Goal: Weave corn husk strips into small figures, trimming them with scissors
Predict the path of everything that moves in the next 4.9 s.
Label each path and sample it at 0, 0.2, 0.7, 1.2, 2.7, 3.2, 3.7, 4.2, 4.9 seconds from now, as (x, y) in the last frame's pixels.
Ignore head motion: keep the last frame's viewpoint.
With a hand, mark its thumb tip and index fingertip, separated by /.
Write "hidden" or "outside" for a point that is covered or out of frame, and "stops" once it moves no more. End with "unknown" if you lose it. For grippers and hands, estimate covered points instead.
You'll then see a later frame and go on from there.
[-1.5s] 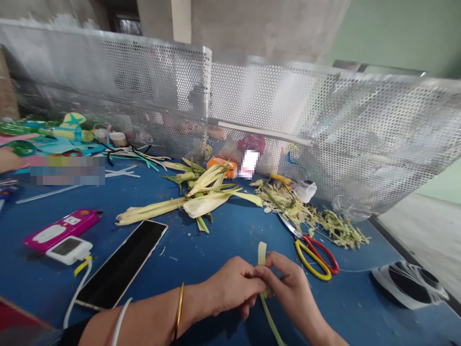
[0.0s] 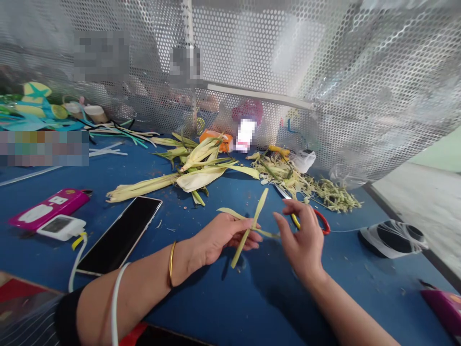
woven corn husk strips: (254, 227) (252, 221) (251, 224) (251, 225) (246, 222) (256, 253) (260, 257) (253, 230) (254, 219)
left hand: (258, 221)/(262, 230) (257, 228)/(262, 226) (258, 230)/(259, 228) (256, 232)/(256, 225) (254, 217)/(246, 231) (266, 248)/(248, 259) (267, 256)/(263, 269) (260, 225)/(252, 239) (252, 215)/(256, 223)
right hand: (278, 213)/(280, 204) (255, 246)/(243, 239) (252, 254)/(240, 252) (252, 260)/(239, 264) (253, 236)/(257, 257) (255, 229)/(257, 240) (259, 223)/(260, 235) (258, 228)/(257, 235) (255, 226)/(255, 241)

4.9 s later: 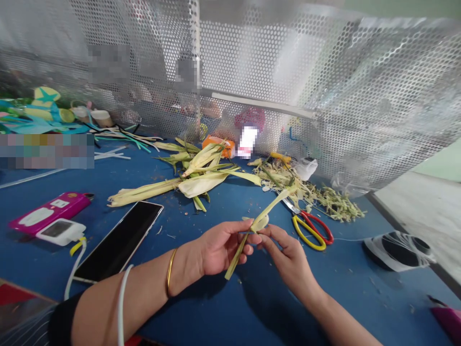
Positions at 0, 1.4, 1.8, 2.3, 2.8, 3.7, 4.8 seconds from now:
woven corn husk strips: (256, 227) (254, 237) (255, 231) (260, 249) (247, 221) (250, 220) (250, 224)
left hand: (255, 223)/(259, 231) (257, 242)/(257, 237) (255, 227)/(262, 230) (269, 249)/(267, 258) (251, 218)/(253, 224) (243, 203)/(253, 216) (256, 220)/(255, 218)
right hand: (258, 235)/(258, 249) (266, 243)/(252, 243) (269, 226)/(262, 221) (260, 232)/(263, 243) (256, 231)/(255, 239) (254, 234)/(256, 250) (259, 236)/(261, 250)

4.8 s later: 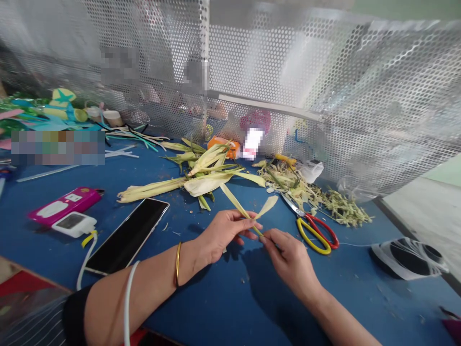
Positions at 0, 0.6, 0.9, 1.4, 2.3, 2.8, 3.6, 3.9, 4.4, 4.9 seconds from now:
woven corn husk strips: (254, 224) (259, 237) (262, 243) (264, 268) (259, 234) (257, 234) (252, 225) (251, 223) (261, 240) (258, 231)
left hand: (260, 220)/(259, 218) (265, 235)/(269, 235) (267, 239)/(271, 240) (273, 271)/(261, 283) (261, 239)/(269, 238) (267, 241)/(269, 237) (258, 227)/(258, 224) (256, 224)/(254, 222) (266, 247)/(266, 246) (259, 232)/(262, 234)
right hand: (262, 237)/(264, 250) (259, 239)/(251, 233) (261, 236)/(253, 240) (268, 239)/(266, 239) (268, 252)/(257, 249) (252, 263)/(241, 258) (271, 231)/(270, 223) (267, 248)/(251, 244) (270, 234)/(272, 246) (266, 231)/(268, 231)

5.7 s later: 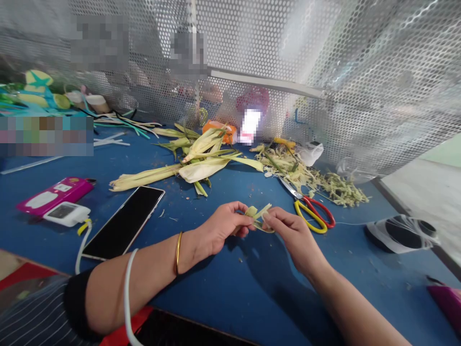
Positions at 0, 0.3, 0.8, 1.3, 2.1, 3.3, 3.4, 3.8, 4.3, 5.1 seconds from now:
woven corn husk strips: (254, 216) (257, 220) (258, 224) (257, 220) (258, 225) (257, 221) (258, 224) (265, 244) (271, 251) (260, 225)
left hand: (253, 222)/(248, 215) (259, 227)/(253, 220) (259, 230)/(255, 221) (261, 225)/(260, 222) (259, 233)/(261, 231) (263, 227)/(262, 230) (264, 231)/(263, 235) (267, 250)/(264, 255) (277, 263)/(269, 267) (268, 229)/(263, 237)
right hand: (263, 214)/(266, 231) (261, 219)/(263, 235) (262, 222)/(266, 229) (262, 222)/(266, 220) (262, 223)/(259, 217) (266, 221)/(266, 226) (266, 223)/(266, 217) (259, 223)/(264, 232) (266, 210)/(268, 222) (264, 215)/(268, 226)

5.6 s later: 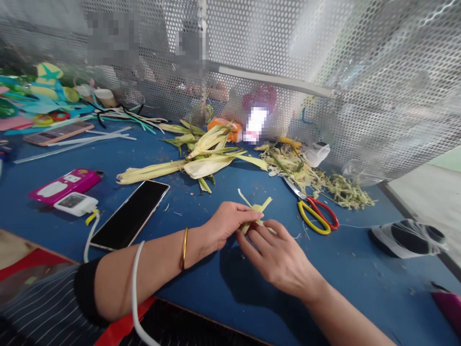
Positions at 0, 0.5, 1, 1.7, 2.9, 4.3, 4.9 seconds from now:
woven corn husk strips: (256, 211) (258, 209) (257, 211) (256, 212) (263, 229) (262, 233) (262, 221)
left hand: (270, 216)/(260, 222) (268, 220)/(267, 218) (260, 215)/(262, 210) (265, 219)/(263, 212) (270, 228)/(266, 233) (273, 239)/(263, 248) (269, 214)/(268, 229)
right hand: (250, 246)/(239, 238) (252, 239)/(248, 244) (244, 260)/(240, 268) (263, 221)/(265, 234) (270, 212)/(271, 220) (262, 221)/(262, 226) (291, 213)/(287, 202)

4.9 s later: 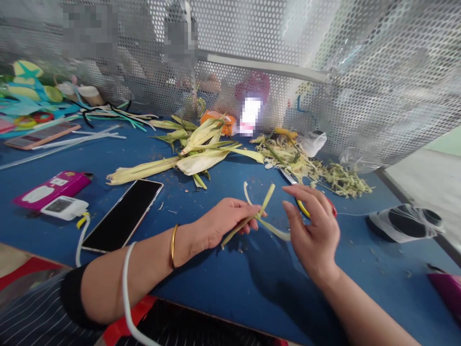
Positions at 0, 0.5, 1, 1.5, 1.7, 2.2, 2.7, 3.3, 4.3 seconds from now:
woven corn husk strips: (258, 214) (255, 203) (254, 204) (255, 207) (255, 206) (255, 201) (256, 209) (259, 216) (266, 220)
left hand: (265, 208)/(265, 222) (263, 207)/(263, 202) (259, 203)/(260, 203) (266, 213)/(260, 212) (261, 209)/(257, 212) (256, 198)/(263, 202) (257, 208)/(261, 207) (265, 213)/(265, 222) (269, 222)/(270, 223)
right hand: (287, 205)/(283, 194) (257, 231)/(249, 236) (257, 230)/(248, 217) (263, 216)/(267, 231) (264, 219)/(274, 240) (274, 201)/(266, 204) (266, 213)/(260, 220) (265, 205)/(265, 215) (271, 203)/(272, 216)

